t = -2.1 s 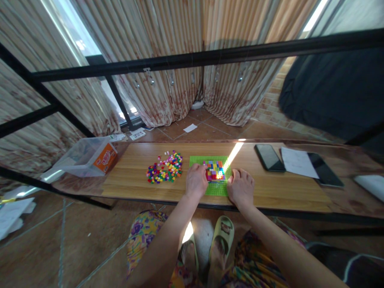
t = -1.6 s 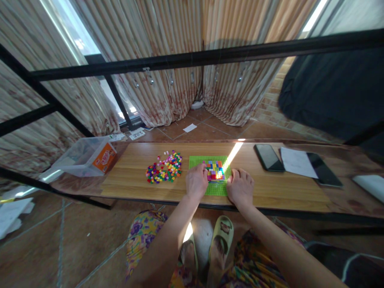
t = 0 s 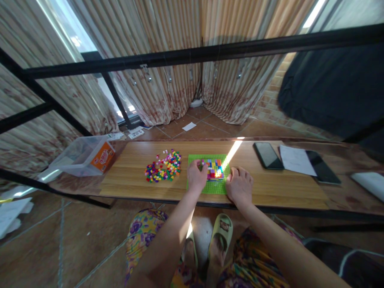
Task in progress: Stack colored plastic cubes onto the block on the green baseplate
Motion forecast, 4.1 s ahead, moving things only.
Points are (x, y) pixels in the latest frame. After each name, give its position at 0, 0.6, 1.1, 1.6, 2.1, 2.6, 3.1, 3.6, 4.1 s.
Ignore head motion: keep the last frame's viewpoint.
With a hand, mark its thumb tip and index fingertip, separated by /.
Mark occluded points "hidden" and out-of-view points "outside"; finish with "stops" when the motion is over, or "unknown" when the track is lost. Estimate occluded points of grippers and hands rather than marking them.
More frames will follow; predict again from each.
left hand: (205, 165)/(202, 162) (204, 164)/(204, 163) (210, 167)/(205, 163) (183, 179)/(182, 175) (174, 180)/(173, 178) (192, 180)/(194, 178) (208, 173)/(211, 172) (201, 170)/(203, 167) (205, 169)/(207, 165)

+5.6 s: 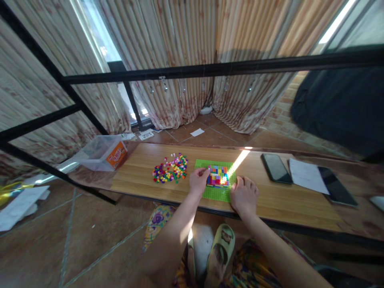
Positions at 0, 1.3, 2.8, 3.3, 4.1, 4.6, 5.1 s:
left hand: (208, 169)/(208, 170) (176, 172)/(179, 172) (205, 174)/(205, 179) (210, 173)/(207, 178) (210, 171)/(207, 173) (175, 184)/(176, 182) (176, 172)/(178, 171)

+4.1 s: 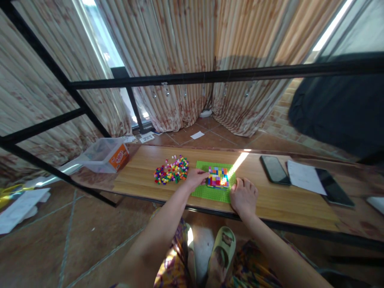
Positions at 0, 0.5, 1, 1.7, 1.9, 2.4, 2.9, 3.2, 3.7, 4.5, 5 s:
small purple plastic cube: hidden hidden hidden hidden hidden hidden hidden hidden hidden (177, 165) (193, 167)
left hand: (211, 173)/(209, 175) (176, 186)/(178, 184) (177, 174)/(179, 173) (175, 177)/(179, 175) (175, 177)/(178, 175) (180, 173)/(182, 174) (182, 172)/(185, 173) (179, 172)/(182, 173) (182, 171)/(184, 170) (177, 170)/(180, 169) (193, 169)/(196, 165)

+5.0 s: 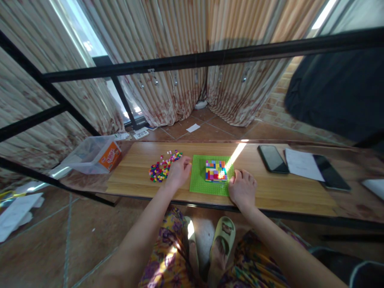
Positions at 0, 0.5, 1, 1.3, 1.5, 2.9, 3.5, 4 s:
small purple plastic cube: (188, 163) (208, 165) (209, 165) (209, 166) (209, 166) hidden hidden hidden
left hand: (189, 164)/(191, 160) (208, 171)/(209, 173) (211, 170)/(211, 172) (211, 170)/(211, 172) (211, 170)/(212, 172) (209, 172)/(212, 172) (180, 188)/(184, 181) (160, 185)/(161, 180)

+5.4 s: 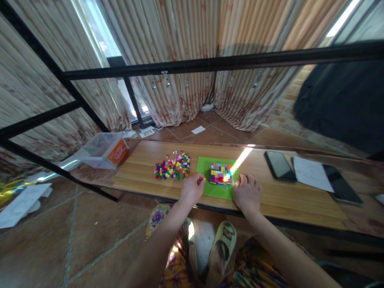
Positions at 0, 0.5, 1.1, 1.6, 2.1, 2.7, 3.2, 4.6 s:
left hand: (204, 181)/(206, 181) (200, 179)/(203, 180) (176, 182)/(177, 177) (157, 178)/(158, 174) (165, 180)/(166, 178) (167, 178)/(167, 176) (165, 178)/(167, 178) (209, 176)/(212, 178)

